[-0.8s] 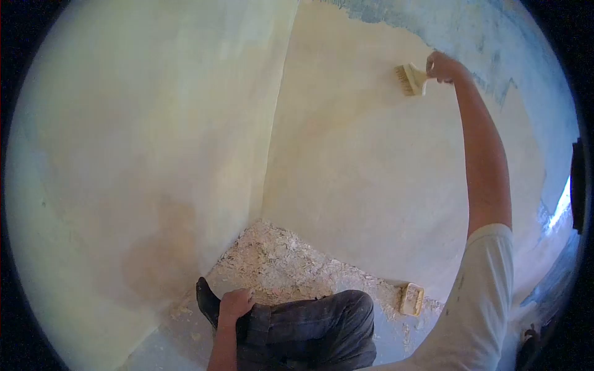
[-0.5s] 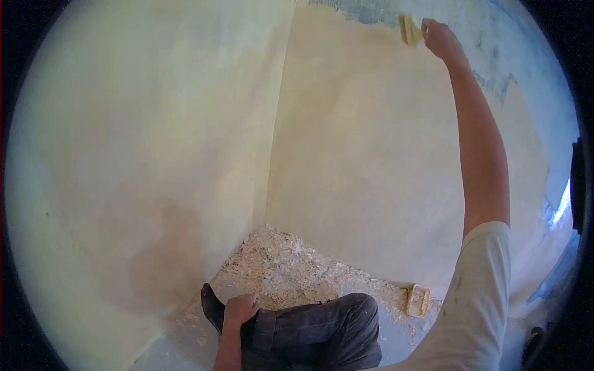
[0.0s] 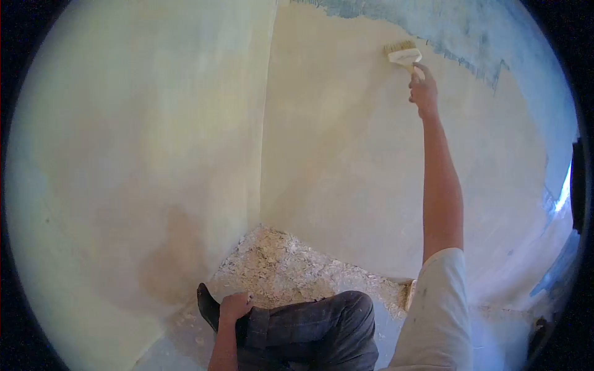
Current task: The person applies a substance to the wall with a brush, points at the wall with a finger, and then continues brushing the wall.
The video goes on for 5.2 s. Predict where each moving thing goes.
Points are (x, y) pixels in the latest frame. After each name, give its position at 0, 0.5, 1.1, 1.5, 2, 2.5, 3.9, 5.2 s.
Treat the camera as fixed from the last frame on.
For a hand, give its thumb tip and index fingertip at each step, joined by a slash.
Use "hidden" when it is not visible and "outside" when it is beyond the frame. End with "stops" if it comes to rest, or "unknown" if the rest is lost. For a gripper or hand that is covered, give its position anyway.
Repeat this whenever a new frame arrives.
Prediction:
wide paintbrush with pale handle: (405, 57) (424, 97) (452, 34) (453, 72) (490, 117) (520, 148) hidden (510, 64)
left hand: (252, 303)/(245, 301) (251, 304)/(246, 300) (248, 295)/(245, 292) (245, 291)/(242, 288) (243, 298)/(237, 296) (250, 301)/(242, 299) (248, 299)/(239, 297) (252, 302)/(243, 299)
right hand: (413, 75)/(413, 66) (444, 112)/(440, 103) (464, 42)/(457, 34) (467, 86)/(468, 80) (506, 129)/(506, 125) (532, 154)/(534, 151) (480, 46)/(478, 47) (516, 78)/(519, 77)

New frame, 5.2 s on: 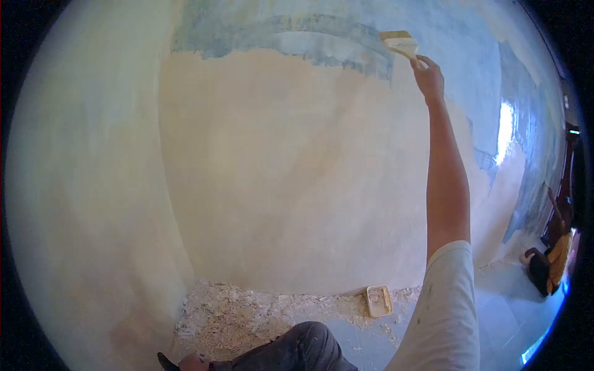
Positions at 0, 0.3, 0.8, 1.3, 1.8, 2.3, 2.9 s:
wide paintbrush with pale handle: (402, 45) (413, 82) (435, 127) (448, 142) (396, 248) (270, 259) (365, 300)
right hand: (411, 58)/(415, 55) (421, 95)/(425, 95) (446, 145)/(450, 138) (457, 160)/(459, 155) (397, 263)/(396, 264) (287, 277)/(279, 277) (369, 297)/(373, 302)

